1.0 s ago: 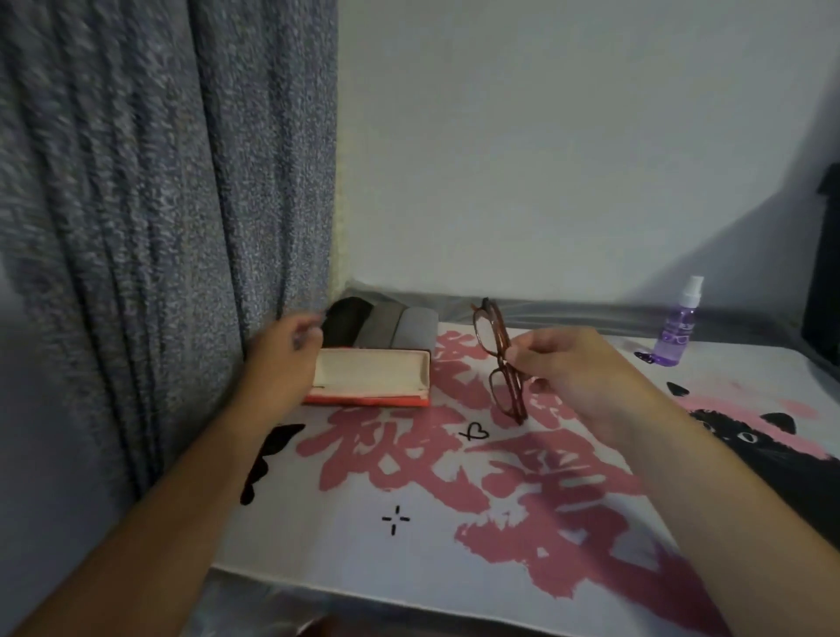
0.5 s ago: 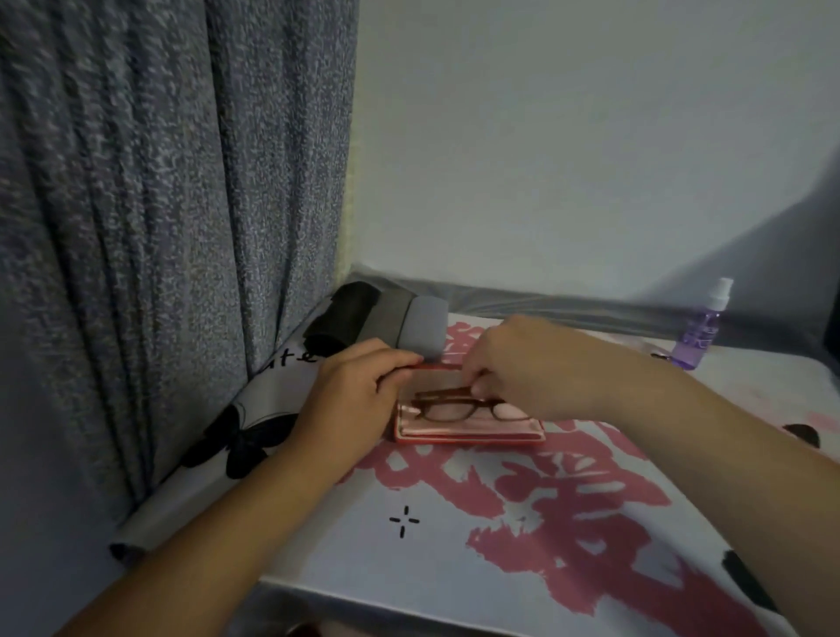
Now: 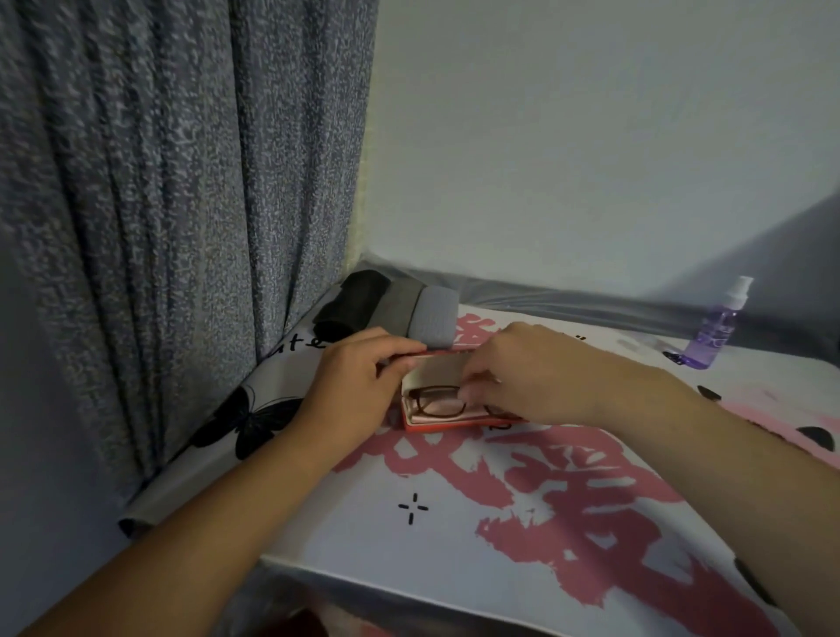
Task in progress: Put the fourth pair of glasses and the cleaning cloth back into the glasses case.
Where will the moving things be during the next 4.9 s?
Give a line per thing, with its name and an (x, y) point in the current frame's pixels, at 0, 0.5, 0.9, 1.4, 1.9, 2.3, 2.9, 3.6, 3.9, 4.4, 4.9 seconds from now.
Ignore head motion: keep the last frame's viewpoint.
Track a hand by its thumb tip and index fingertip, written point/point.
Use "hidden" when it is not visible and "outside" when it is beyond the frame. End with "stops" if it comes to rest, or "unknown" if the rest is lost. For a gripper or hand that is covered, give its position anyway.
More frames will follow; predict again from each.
red glasses case: (457, 391) (454, 393) (454, 391) (479, 401) (483, 412) (578, 415) (476, 332) stops
purple spray bottle: (717, 328) (717, 328) (717, 328) (717, 328) (717, 328) (717, 328) (717, 328) (717, 328) (717, 328) (706, 316) (557, 345)
small clear bottle cap: hidden hidden hidden hidden hidden hidden hidden hidden outside (779, 310) (622, 312)
left hand: (408, 357)/(421, 344) (411, 357)/(425, 343) (410, 355)/(426, 342) (418, 370)/(432, 359) (437, 391)/(431, 412) (416, 388)/(433, 363) (394, 386)/(412, 360) (634, 310)/(667, 296) (654, 304)/(658, 267) (723, 329)/(717, 319) (573, 361)/(567, 350)
right hand: (458, 389)/(467, 395) (472, 389)/(459, 390) (479, 385)/(454, 388) (537, 348)/(508, 345) (536, 429)/(508, 384) (588, 468)/(580, 383) (468, 359)/(476, 310) (643, 358)/(639, 349) outside (800, 301)/(802, 308) (634, 304)/(632, 311)

